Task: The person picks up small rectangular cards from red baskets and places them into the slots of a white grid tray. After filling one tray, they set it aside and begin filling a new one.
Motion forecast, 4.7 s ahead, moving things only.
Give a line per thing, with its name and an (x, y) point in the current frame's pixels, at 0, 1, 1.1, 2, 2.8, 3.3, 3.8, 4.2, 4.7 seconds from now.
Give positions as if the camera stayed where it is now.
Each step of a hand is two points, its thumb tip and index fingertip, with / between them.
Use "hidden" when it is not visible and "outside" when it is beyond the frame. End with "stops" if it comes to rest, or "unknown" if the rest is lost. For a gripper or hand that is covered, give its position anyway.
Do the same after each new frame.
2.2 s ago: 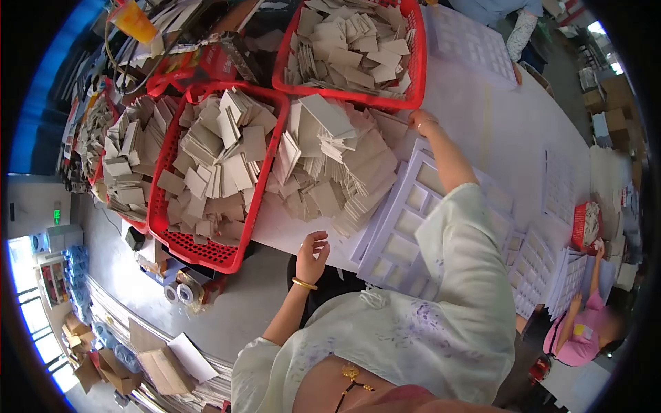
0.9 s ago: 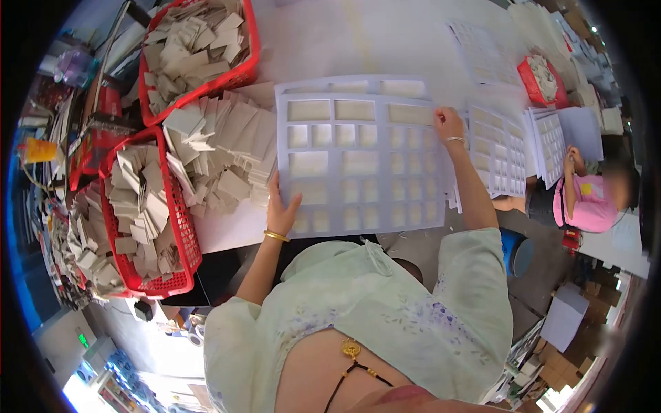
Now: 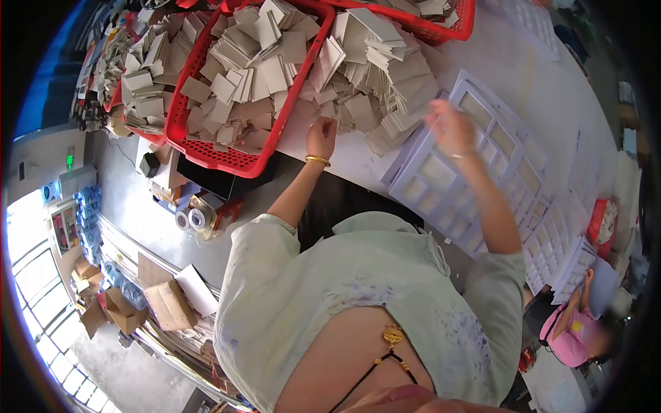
rectangular cardboard card: (360, 112) (367, 115) (365, 112) (494, 122) (444, 174) (434, 172) stops
rectangular cardboard card: hidden hidden (343, 114) (389, 140) (450, 151) stops
left hand: (333, 124)/(332, 123) (351, 108)/(352, 109) (343, 108)/(343, 110) (373, 135)/(377, 118) (441, 138)/(448, 130) (425, 150)/(440, 152) (360, 140)/(367, 135) (318, 118)/(305, 111) (312, 118)/(299, 113)
right hand: (427, 118)/(433, 106) (376, 133)/(381, 115) (378, 128)/(380, 112) (485, 141)/(502, 127) (463, 196)/(470, 178) (444, 189)/(450, 178) (447, 194)/(447, 184) (368, 127)/(373, 118) (331, 99)/(330, 96)

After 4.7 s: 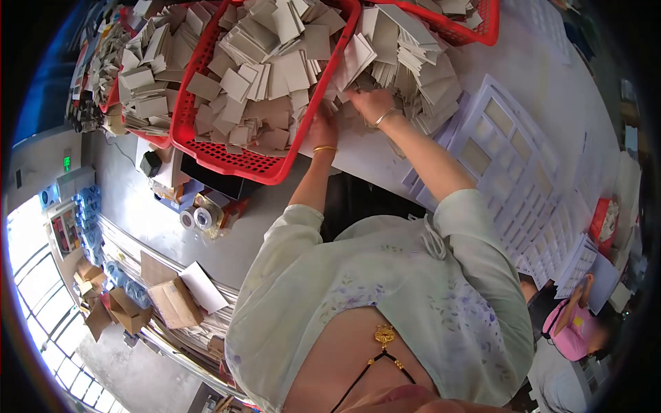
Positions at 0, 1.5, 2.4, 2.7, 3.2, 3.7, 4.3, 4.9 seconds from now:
white grid tray: (501, 176) (501, 176) (498, 189) (510, 196) (497, 167) stops
small cardboard card: (326, 107) (441, 195) stops
small cardboard card: (346, 96) (453, 207) stops
left hand: (331, 117)/(317, 111) (450, 189)/(451, 187) (441, 177)/(437, 167) (442, 176)/(440, 166) (281, 62)/(279, 62) (233, 126)/(231, 122) (223, 123)/(219, 116) (216, 119)/(213, 116)
right hand: (355, 99)/(354, 96) (466, 208)/(468, 203) (502, 271)/(503, 273) (495, 272)/(493, 273) (488, 163)/(490, 160) (281, 134)/(277, 132) (273, 152)/(273, 143) (331, 128)/(337, 121)

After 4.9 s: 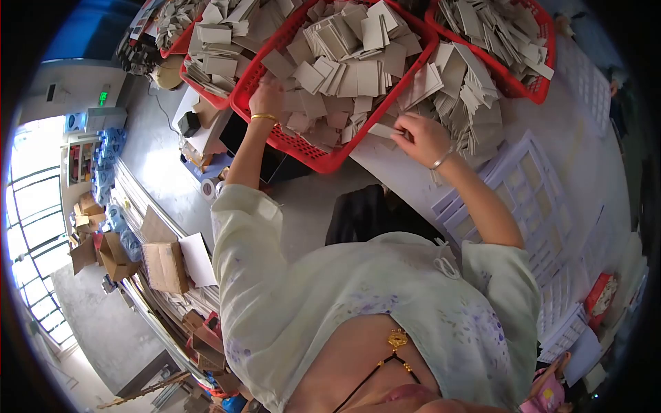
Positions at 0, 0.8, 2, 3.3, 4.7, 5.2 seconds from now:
small cardboard card: (383, 130) (475, 185) (550, 234) (563, 218) hidden hidden
small cardboard card: hidden (327, 128) (405, 77) (533, 196) (524, 194) (524, 194)
left hand: (282, 97)/(280, 93) (321, 131)/(326, 119) (398, 73)/(395, 64) (535, 192)/(533, 191) (287, 98)/(283, 95) (274, 104)/(271, 100)
right hand: (395, 136)/(402, 131) (473, 191)/(478, 193) (544, 239)/(549, 236) (560, 219)/(561, 218) (529, 211)/(532, 212) (529, 212)/(531, 213)

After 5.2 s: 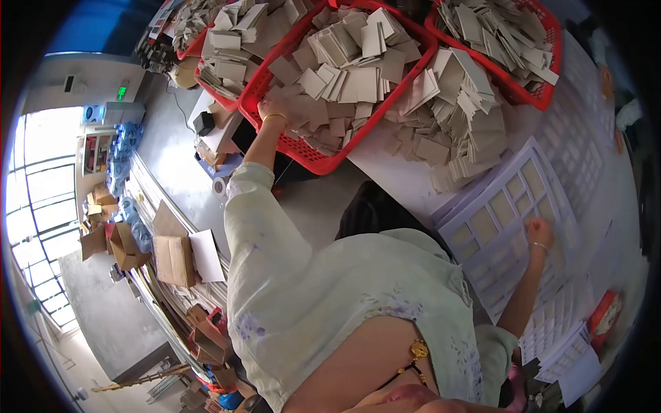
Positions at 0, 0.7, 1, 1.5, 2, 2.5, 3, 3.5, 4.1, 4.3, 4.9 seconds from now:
white grid tray: (508, 237) (508, 237) (508, 237) (508, 237) (508, 237) (516, 251) (545, 316) (549, 314) (569, 312) stops
small cardboard card: hidden (376, 118) (515, 231) (546, 243) (544, 239) (551, 248) (551, 248) hidden hidden hidden hidden
rectangular cardboard card: hidden hidden hidden hidden hidden hidden hidden (546, 73) (546, 73) (538, 73) (577, 174)
left hand: (280, 108)/(278, 104) (365, 117)/(366, 112) (497, 229)/(500, 224) (473, 207)/(479, 198) (460, 213)/(462, 204) (484, 234)/(482, 232) (481, 254)/(478, 251) (462, 203)/(460, 200) (451, 129)/(449, 126) (460, 61)/(458, 59) (468, 17)/(465, 9)
right hand: (531, 223)/(533, 225) (518, 212)/(526, 205) (510, 233)/(515, 229) (549, 239)/(549, 238) (537, 240)/(539, 239) (472, 302)/(468, 297) (526, 366)/(529, 360) (564, 314)/(565, 316) (548, 81)/(553, 67) (546, 86)/(549, 80) (575, 185)/(585, 174)

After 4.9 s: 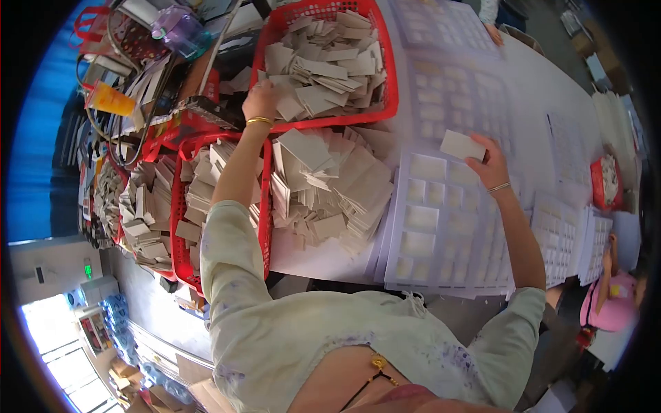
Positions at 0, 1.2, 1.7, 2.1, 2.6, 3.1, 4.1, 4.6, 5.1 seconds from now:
rectangular cardboard card: (463, 147) (468, 174) stops
rectangular cardboard card: (279, 91) (426, 166) stops
long cardboard strip: hidden hidden (378, 145) (378, 145) (393, 132) (517, 189) (504, 182) (502, 181) hidden
left hand: (276, 92)/(270, 86) (416, 159)/(417, 150) (416, 203)/(422, 198) (392, 238)/(397, 231) (367, 243)/(370, 235) (399, 231)/(403, 216) (398, 238)/(401, 223) (395, 239)/(397, 224) (338, 254)/(339, 246)
right hand: (469, 157)/(473, 135) (482, 172)/(481, 166) (474, 179)/(472, 176) (439, 148)/(437, 146) (412, 127)/(411, 121) (539, 185)/(537, 183) (521, 180)/(521, 177) (520, 180)/(519, 176) (516, 185)/(513, 179)

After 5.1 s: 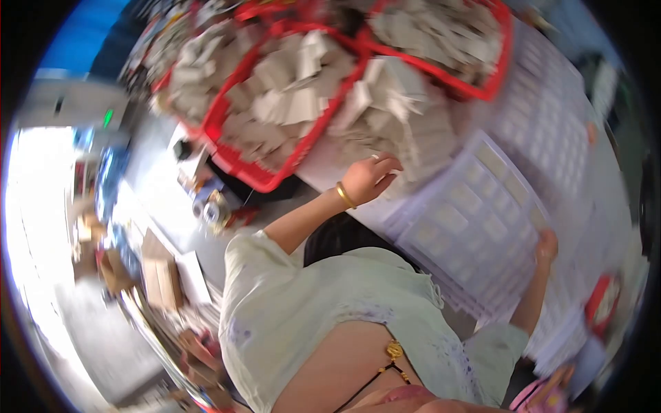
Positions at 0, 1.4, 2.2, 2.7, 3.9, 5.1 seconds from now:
small cardboard card: hidden hidden (342, 120) (462, 176) (484, 190) (491, 189)
small cardboard cards: hidden hidden (335, 107) (426, 141) (423, 188) (502, 168)
left hand: (389, 176)/(396, 169) (234, 125)/(230, 121) (326, 107)/(331, 101) (419, 134)/(425, 128) (436, 177)/(438, 172) (485, 167)/(486, 163)
right hand: (545, 236)/(546, 229) (321, 131)/(316, 129) (347, 120)/(353, 112) (469, 179)/(474, 174) (494, 193)/(497, 192) (495, 188)/(499, 186)

